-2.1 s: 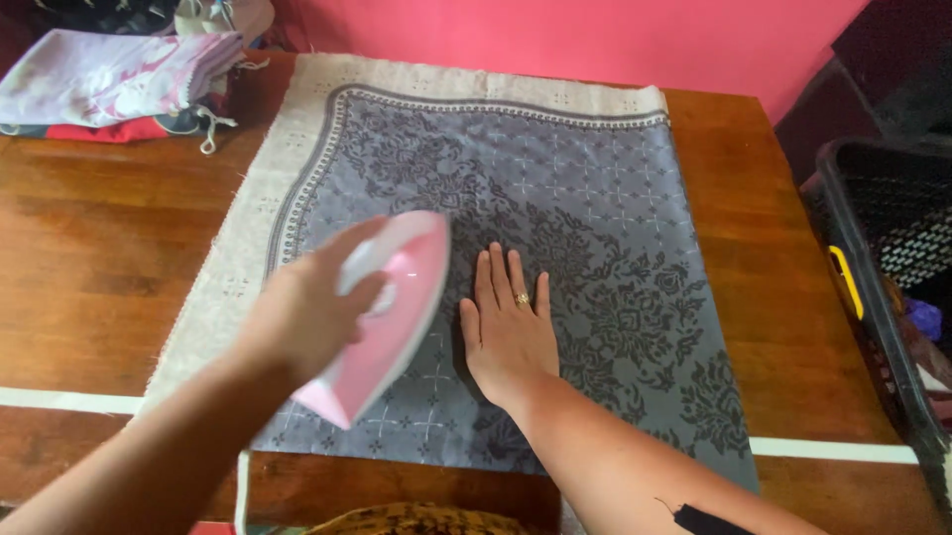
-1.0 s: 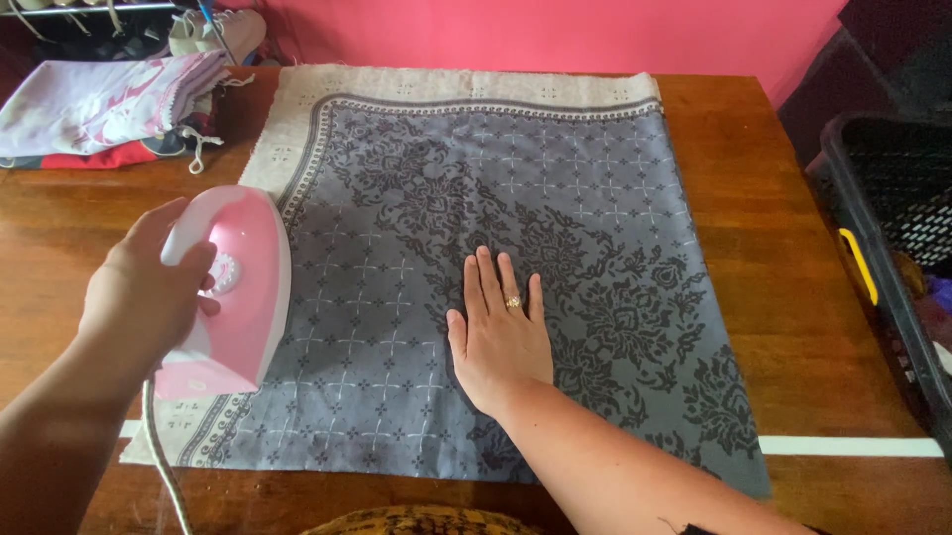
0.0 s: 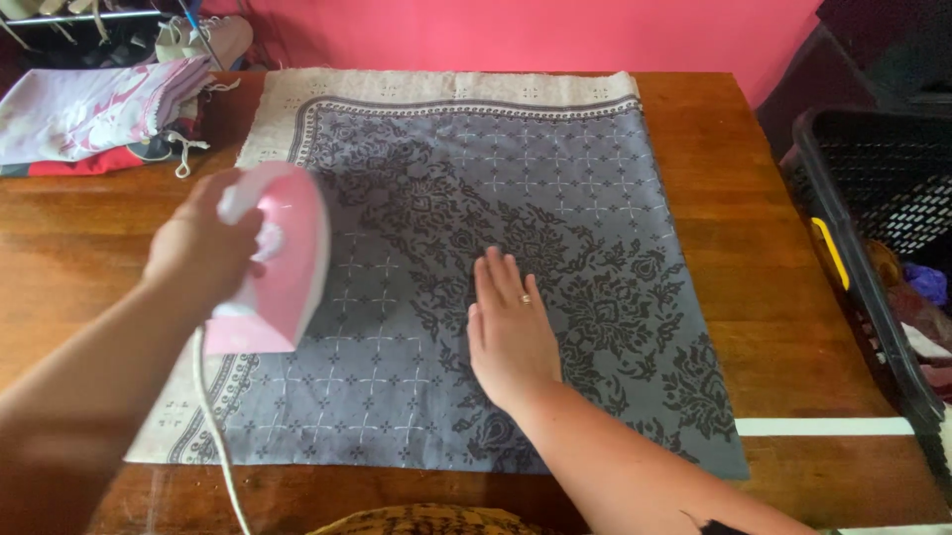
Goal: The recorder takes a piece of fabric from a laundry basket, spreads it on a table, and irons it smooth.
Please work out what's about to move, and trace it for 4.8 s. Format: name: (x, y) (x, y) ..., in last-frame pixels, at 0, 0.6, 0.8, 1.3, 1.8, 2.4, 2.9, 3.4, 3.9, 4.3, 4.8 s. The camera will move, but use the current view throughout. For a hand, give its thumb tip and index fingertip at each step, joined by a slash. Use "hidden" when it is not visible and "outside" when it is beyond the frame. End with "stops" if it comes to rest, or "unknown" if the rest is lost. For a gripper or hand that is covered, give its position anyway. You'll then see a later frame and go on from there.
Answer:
pink and white clothes iron: (268, 259) (415, 295) (332, 262) (331, 303) (286, 242) (518, 305) (314, 232) (542, 314) (360, 240) (587, 303) (520, 254)
left hand: (265, 216)/(245, 175) (420, 256)/(413, 202) (332, 223)/(321, 177) (333, 265)/(330, 220) (275, 234)/(285, 203) (536, 273)/(539, 227) (318, 189)/(305, 156) (552, 284)/(564, 231) (373, 203)/(365, 164) (607, 278)/(618, 228) (541, 219)/(549, 180)
right hand: (479, 304)/(489, 255) (525, 294)/(542, 248) (525, 291)/(541, 246) (530, 290)/(545, 243) (610, 305)/(636, 263) (626, 310)/(657, 269) (631, 313)/(658, 271) (633, 314)/(659, 273) (650, 325)/(684, 283) (658, 329)/(695, 287) (701, 347)/(745, 310)

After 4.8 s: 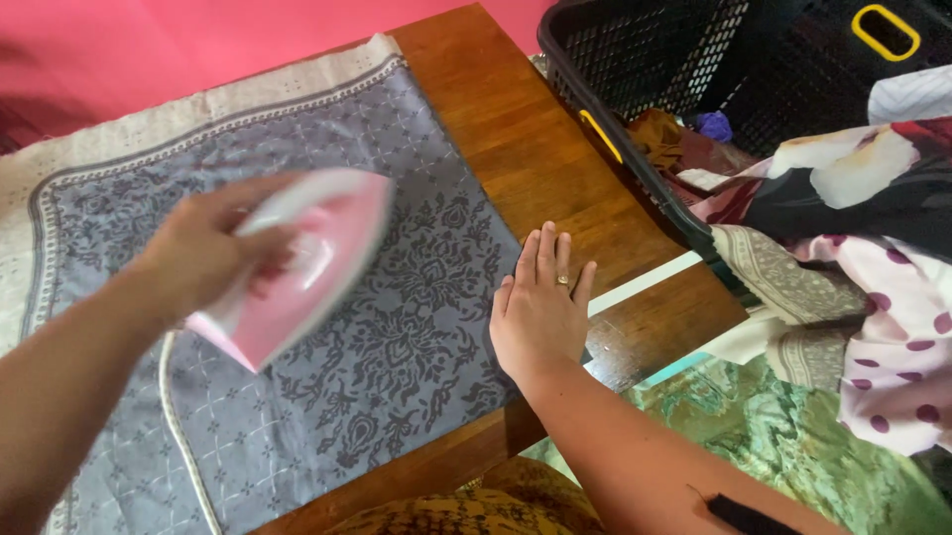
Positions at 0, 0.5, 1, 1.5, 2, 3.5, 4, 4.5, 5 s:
pink and white clothes iron: (295, 265) (399, 207) (410, 203) (444, 231) (212, 245) (164, 384) outside (175, 394) outside
left hand: (293, 223)/(296, 177) (407, 178)/(401, 134) (415, 172)/(408, 124) (451, 194)/(442, 146) (199, 198)/(168, 159) (143, 350)/(122, 287) outside (152, 367)/(129, 306) outside
right hand: (511, 281)/(539, 231) (516, 279)/(544, 229) (517, 281)/(545, 231) (515, 280)/(543, 231) (516, 281)/(544, 231) (299, 303)/(308, 248) (292, 307)/(302, 250) (297, 306)/(305, 252) (287, 315)/(293, 254)

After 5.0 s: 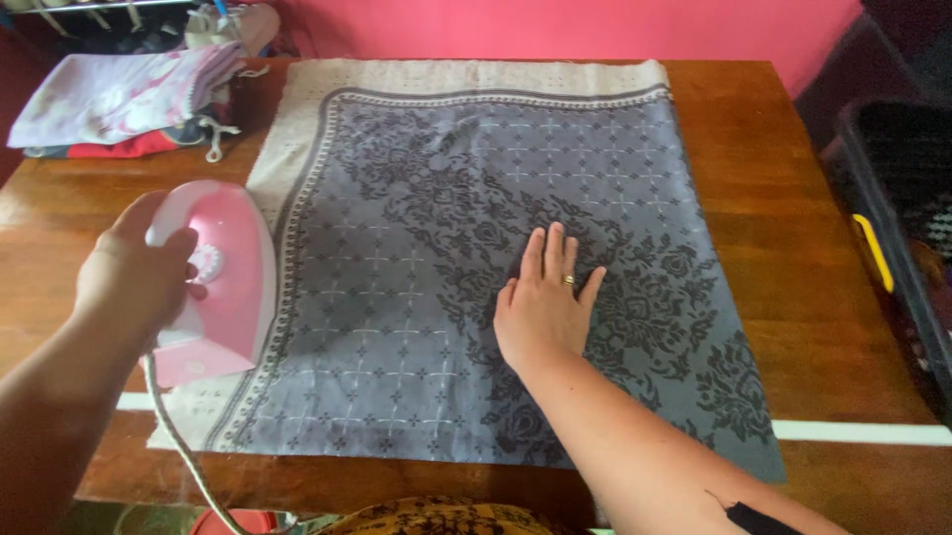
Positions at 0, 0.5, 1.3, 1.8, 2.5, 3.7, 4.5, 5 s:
pink and white clothes iron: (205, 282) (249, 305) (187, 282) (354, 286) (370, 263) (266, 268) (341, 286) (301, 288)
left hand: (201, 235)/(175, 193) (224, 258)/(193, 215) (174, 230)/(145, 190) (350, 249)/(338, 198) (364, 228)/(344, 178) (259, 225)/(234, 184) (333, 247)/(319, 202) (291, 252)/(270, 209)
right hand: (512, 282)/(540, 229) (410, 290)/(418, 237) (412, 284)/(411, 243) (464, 264)/(475, 223) (463, 263)/(475, 223) (458, 265)/(473, 221) (489, 254)/(510, 205) (527, 274)/(540, 227)

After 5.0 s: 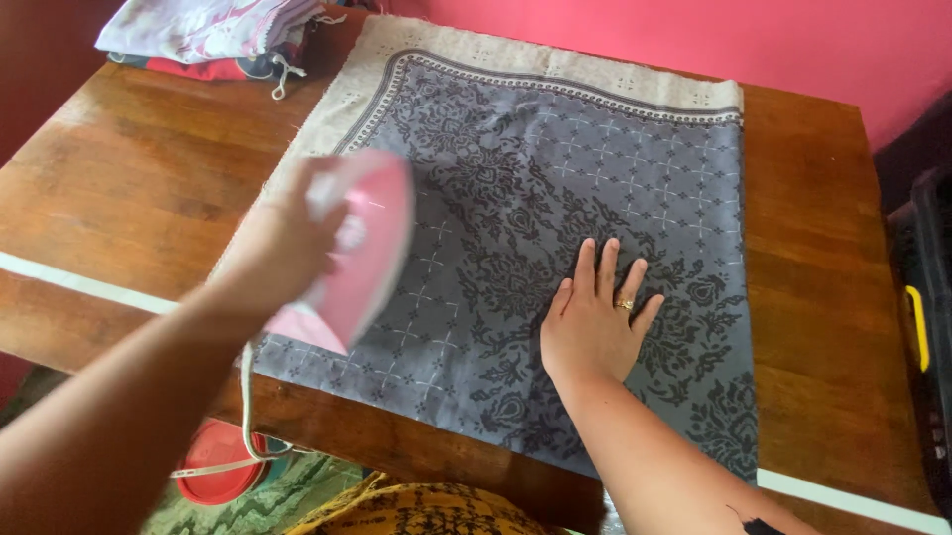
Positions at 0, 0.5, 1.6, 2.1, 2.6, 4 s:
pink and white clothes iron: (350, 250) (390, 267) (390, 265) (475, 292) (410, 236) (623, 436)
left hand: (349, 213)/(337, 168) (393, 235)/(388, 183) (392, 226)/(377, 171) (489, 258)/(475, 198) (427, 201)/(410, 153) (650, 452)/(682, 421)
right hand: (568, 283)/(591, 240) (579, 288)/(606, 247) (638, 305)/(664, 263) (668, 317)/(656, 261) (711, 311)/(674, 280) (672, 297)/(675, 279)

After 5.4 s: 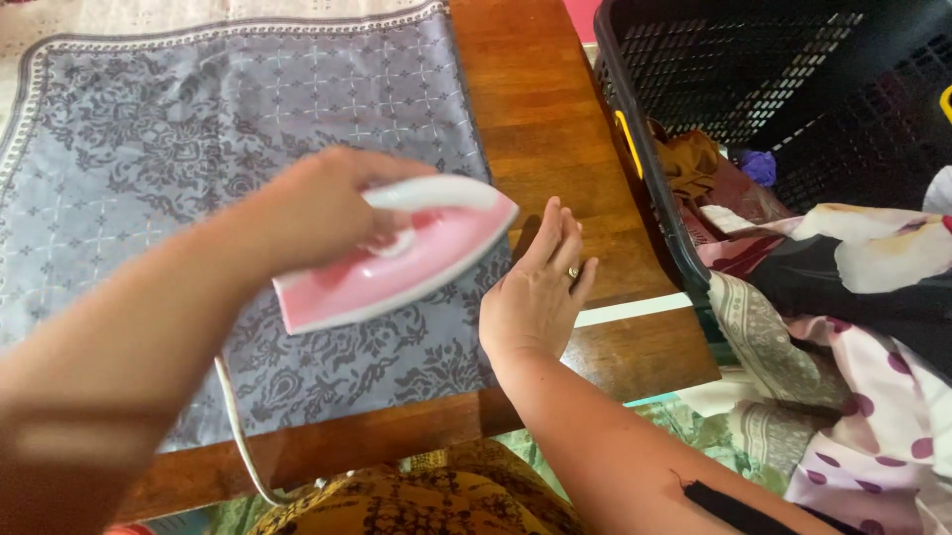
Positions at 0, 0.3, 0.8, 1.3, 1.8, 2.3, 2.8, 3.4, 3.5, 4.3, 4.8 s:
pink and white clothes iron: (390, 250) (421, 189) (417, 210) (317, 213) outside (146, 271) outside (161, 229) (168, 207) (208, 162) outside
left hand: (413, 226)/(438, 179) (427, 154)/(432, 104) (436, 176)/(434, 124) (319, 171)/(288, 107) outside (145, 222)/(123, 155) outside (148, 195)/(131, 124) (156, 179)/(125, 102) (182, 145)/(155, 73) outside
right hand: (520, 281)/(560, 201) (518, 276)/(545, 188) (511, 198)/(537, 118) (454, 217)/(457, 175) (453, 219)/(468, 173) (282, 224)/(294, 165) (272, 230)/(285, 174) (286, 231)/(289, 178) stops

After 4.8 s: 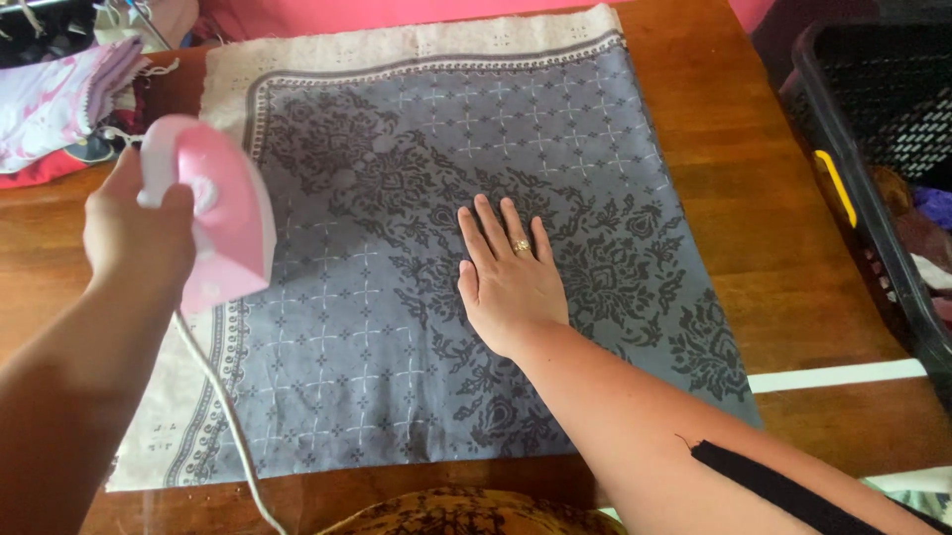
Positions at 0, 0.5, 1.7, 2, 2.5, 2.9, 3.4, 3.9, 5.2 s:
pink and white clothes iron: (208, 213) (400, 214) (455, 213) (414, 161) (526, 192) (475, 200) (563, 157) (623, 233) (656, 300)
left hand: (187, 191)/(139, 145) (378, 199)/(352, 137) (440, 204)/(441, 139) (408, 137)/(388, 85) (514, 169)/(499, 107) (472, 173)/(449, 116) (568, 138)/(542, 74) (617, 222)/(612, 152) (645, 283)/(656, 206)
right hand: (465, 263)/(464, 208) (465, 264)/(474, 207) (602, 254)/(645, 206) (620, 262)/(656, 216) (636, 271)/(653, 219) (641, 280)/(670, 217) (640, 284)/(668, 232) (668, 289)/(700, 240) (694, 308)/(729, 264)

